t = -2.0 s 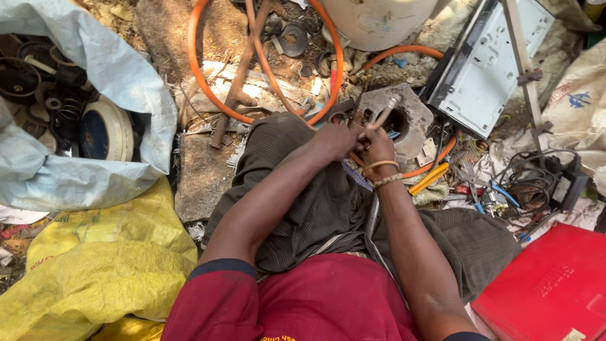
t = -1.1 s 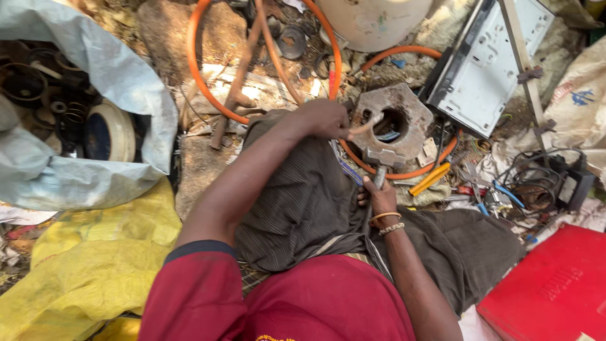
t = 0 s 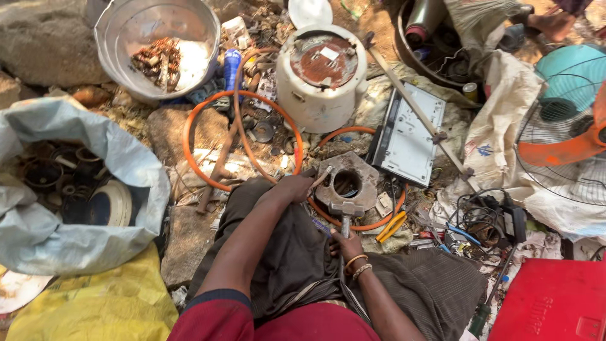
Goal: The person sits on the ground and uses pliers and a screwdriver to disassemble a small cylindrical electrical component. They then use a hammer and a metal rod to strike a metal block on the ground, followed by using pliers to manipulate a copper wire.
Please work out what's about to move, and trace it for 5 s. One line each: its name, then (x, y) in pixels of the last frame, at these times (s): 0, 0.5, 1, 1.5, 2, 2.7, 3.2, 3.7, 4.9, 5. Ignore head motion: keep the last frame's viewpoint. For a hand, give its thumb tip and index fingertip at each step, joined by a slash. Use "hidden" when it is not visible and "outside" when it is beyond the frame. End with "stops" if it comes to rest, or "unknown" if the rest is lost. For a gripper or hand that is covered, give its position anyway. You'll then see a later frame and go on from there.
steel hammer with metal handle: (345, 230) (345, 232) (345, 233) (346, 233) (346, 232) (345, 233) (345, 233) (349, 234) (420, 173) (425, 183)
thin pale orange hose with metal end fitting: (241, 131) (241, 127) (242, 128) (249, 142) (245, 143) (243, 130) (241, 132) (253, 137) (267, 153) (267, 153)
left hand: (306, 193)/(309, 187) (304, 192)/(305, 186) (305, 191)/(305, 184) (313, 178)/(312, 169) (210, 66)/(210, 68) (321, 183)/(315, 174) (304, 190)/(303, 188) (318, 195)/(317, 190) (308, 192)/(312, 192) (308, 193)/(310, 192)
right hand: (330, 226)/(332, 230) (329, 232)/(330, 232) (330, 236)/(334, 237) (334, 237)/(337, 237) (330, 237)/(333, 237) (329, 239)/(331, 239) (329, 239)/(330, 239) (339, 237)/(341, 237) (462, 163)/(470, 166) (382, 181)/(387, 183)

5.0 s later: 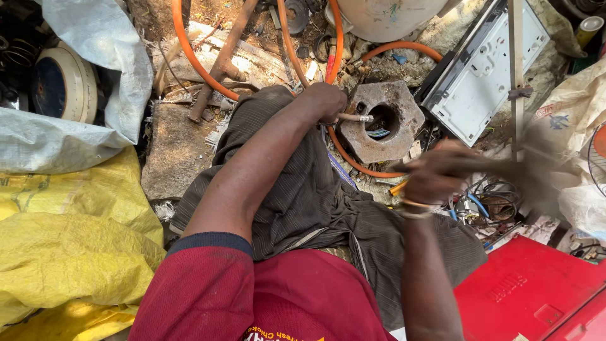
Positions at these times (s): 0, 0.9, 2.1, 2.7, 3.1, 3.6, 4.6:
steel hammer with metal handle: (497, 169) (408, 145) (400, 145) (412, 194) (352, 210) (359, 215) (359, 215)
thin pale orange hose with metal end fitting: (289, 47) (289, 40) (288, 47) (272, 38) (254, 20) (242, 21) (284, 38)
left hand: (327, 116)/(331, 115) (332, 118)/(335, 113) (326, 121)/(328, 118) (321, 119)/(322, 116) (321, 119)/(318, 112) (314, 116)/(311, 113) (334, 117)/(335, 114)
right hand: (437, 143)/(442, 147) (381, 168)/(386, 172) (384, 154)/(392, 144) (382, 208)/(387, 213) (344, 220)/(357, 226) (358, 128)/(355, 128) (380, 139)/(373, 135)

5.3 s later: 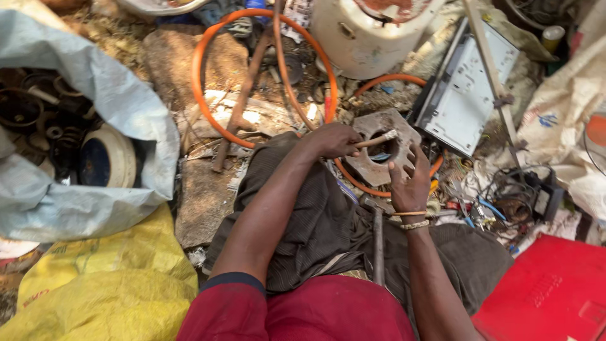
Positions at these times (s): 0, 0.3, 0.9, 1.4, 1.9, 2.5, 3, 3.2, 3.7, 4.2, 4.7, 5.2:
steel hammer with metal handle: (378, 237) (378, 237) (378, 237) (374, 248) (386, 233) (382, 141) (387, 140) (427, 142) (387, 196) (381, 205) (380, 204) (411, 219)
thin pale orange hose with metal end fitting: (284, 78) (289, 82) (295, 83) (285, 85) (276, 84) (277, 89) (277, 85) (277, 86) (281, 81) (282, 83) (280, 88) (331, 111)
left hand: (358, 158)/(353, 151) (352, 158)/(350, 153) (352, 142)/(342, 143) (354, 125)/(338, 132) (346, 120)/(331, 125) (345, 121)/(332, 125) (345, 122)/(332, 128) (343, 122)/(332, 128) (349, 127)/(336, 129) (350, 151)/(341, 150) (353, 153)/(340, 150) (361, 190)/(368, 179)
right hand: (390, 162)/(411, 141) (380, 153)/(386, 127) (363, 154)/(363, 162) (358, 224)/(375, 214) (378, 216)/(375, 212) (374, 153)/(382, 145) (384, 149)/(391, 145) (408, 153)/(413, 150) (379, 201)/(375, 209) (367, 201)/(366, 207) (366, 200)/(370, 202) (394, 204)/(401, 179)

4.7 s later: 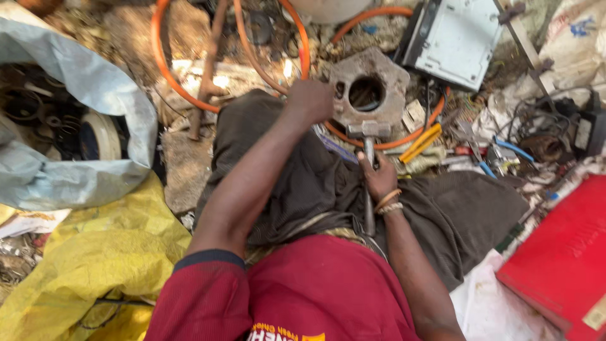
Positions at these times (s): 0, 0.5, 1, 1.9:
steel hammer with metal handle: (368, 156) (354, 153) stops
thin pale orange hose with metal end fitting: (246, 47) (281, 56) (327, 69) (355, 154)
left hand: (336, 105)/(323, 105) (334, 139)/(341, 127) (345, 152)/(353, 143) (331, 139)/(329, 131)
right hand: (359, 155)/(367, 157) (356, 146)/(364, 118) (338, 162)/(348, 141) outside

